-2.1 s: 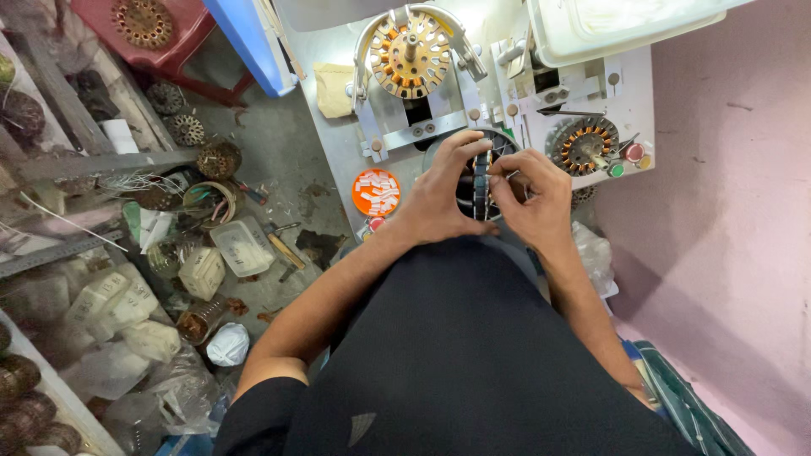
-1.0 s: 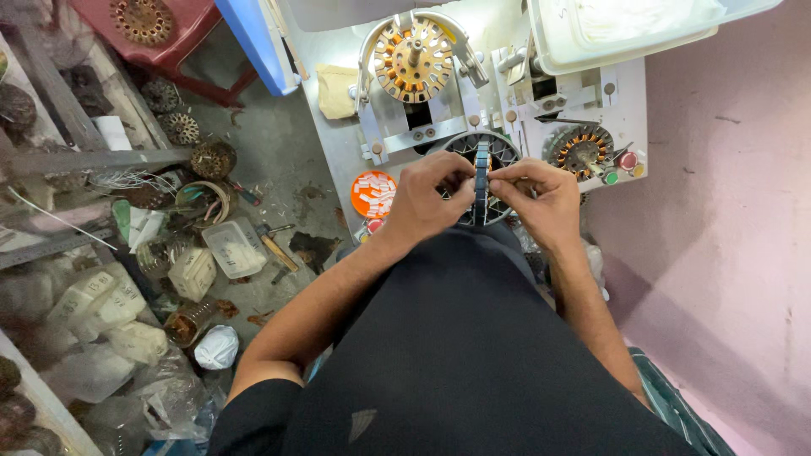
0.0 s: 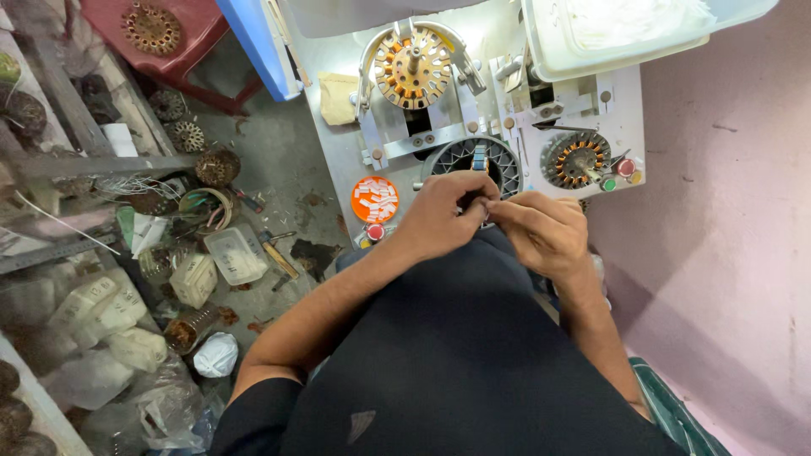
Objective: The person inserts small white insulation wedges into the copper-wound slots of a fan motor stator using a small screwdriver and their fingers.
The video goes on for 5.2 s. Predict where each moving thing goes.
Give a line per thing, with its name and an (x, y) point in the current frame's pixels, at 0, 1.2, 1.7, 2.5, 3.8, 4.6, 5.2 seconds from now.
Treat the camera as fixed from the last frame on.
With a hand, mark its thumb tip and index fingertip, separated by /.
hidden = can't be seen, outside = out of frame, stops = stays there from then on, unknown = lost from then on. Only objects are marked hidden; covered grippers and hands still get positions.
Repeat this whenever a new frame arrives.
copper-wound fan stator: (479, 180) (483, 183) (480, 187) (480, 185) hidden (504, 177) (504, 177)
small white insulation wedge: (488, 208) (497, 166) (488, 181) (482, 183) hidden hidden hidden
small white insulation wedge: hidden hidden hidden hidden (528, 210) (508, 185) (504, 189)
left hand: (484, 200)/(491, 196) (495, 229)/(485, 136) (493, 233)/(487, 146) (469, 188)/(470, 179) (513, 204)/(515, 193) (504, 189)/(499, 180) (500, 202)/(500, 193)
right hand: (500, 212)/(496, 205) (501, 171)/(505, 157) (492, 180)/(496, 173) (489, 189)/(491, 180) (561, 149)/(507, 162) (517, 189)/(523, 178) (511, 194)/(512, 173)

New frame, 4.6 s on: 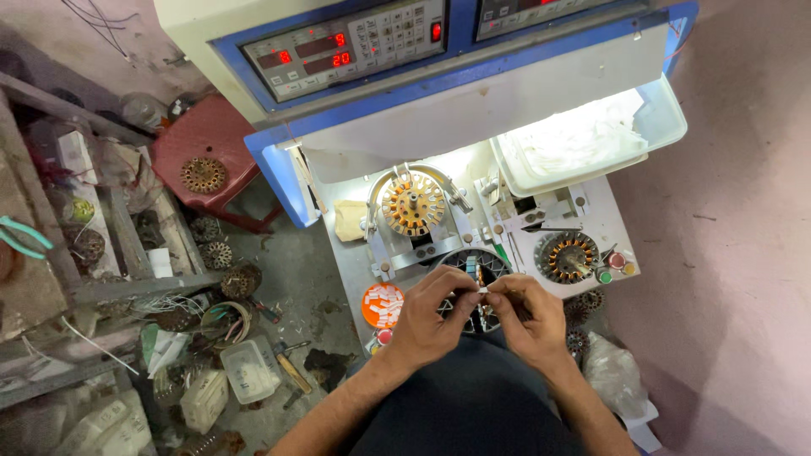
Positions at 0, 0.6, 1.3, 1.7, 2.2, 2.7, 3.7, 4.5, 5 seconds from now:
left hand: (477, 296)/(471, 288) (476, 307)/(473, 299) (494, 331)/(472, 250) (491, 335)/(473, 258) (489, 332)/(470, 260) (475, 313)/(453, 270) (461, 301)/(462, 292) (466, 305)/(465, 289) (491, 324)/(489, 312)
right hand: (494, 295)/(498, 285) (489, 299)/(486, 281) (499, 286)/(496, 271) (501, 291)/(501, 276) (489, 293)/(489, 283) (484, 293)/(484, 289) (484, 300)/(483, 291) (508, 280)/(490, 277) (522, 277)/(486, 266)

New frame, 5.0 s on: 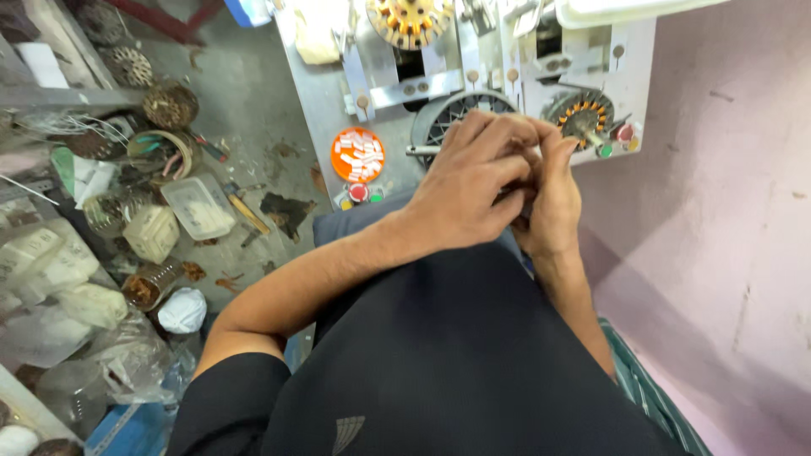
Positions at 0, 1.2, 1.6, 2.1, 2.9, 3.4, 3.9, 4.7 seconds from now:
copper-wound fan stator: hidden (493, 139) (493, 148) (486, 148) (484, 152) stops
small white insulation wedge: hidden (506, 167) (505, 142) (494, 148) (491, 153) (490, 156) hidden hidden
left hand: (521, 196)/(524, 182) (499, 173)/(499, 167) (504, 178)/(497, 114) (499, 196)/(499, 111) (471, 161)/(470, 149) (473, 161)/(474, 149) (471, 161)/(473, 152) (469, 158)/(469, 156)
right hand: (577, 141)/(518, 120) (510, 170)/(516, 164) (511, 150)/(518, 134) (505, 153)/(505, 145) (498, 159)/(502, 150) (496, 158)/(498, 149) (496, 162)/(495, 156) (498, 167)/(499, 159)

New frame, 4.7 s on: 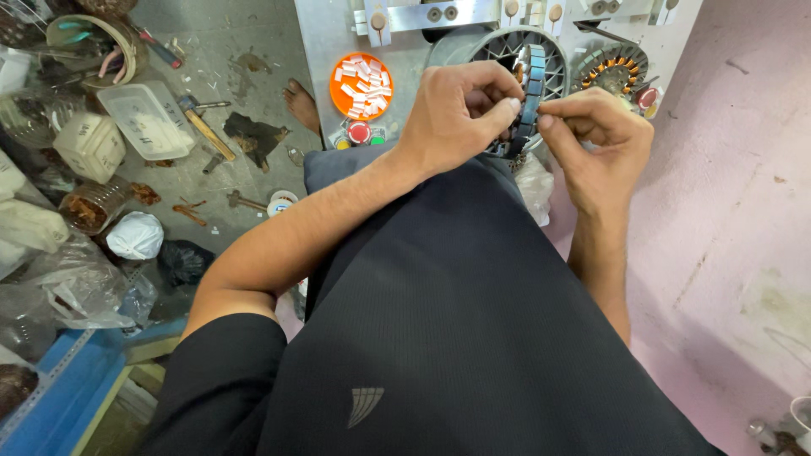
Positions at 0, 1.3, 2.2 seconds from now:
copper-wound fan stator: (530, 100) (557, 68) (557, 68)
small white insulation wedge: hidden (602, 163) (619, 140)
left hand: (515, 101)/(515, 99) (586, 127)/(587, 112) (610, 142)/(613, 124)
right hand: (543, 116)/(547, 105) (676, 123)/(614, 75) (675, 95)/(625, 69)

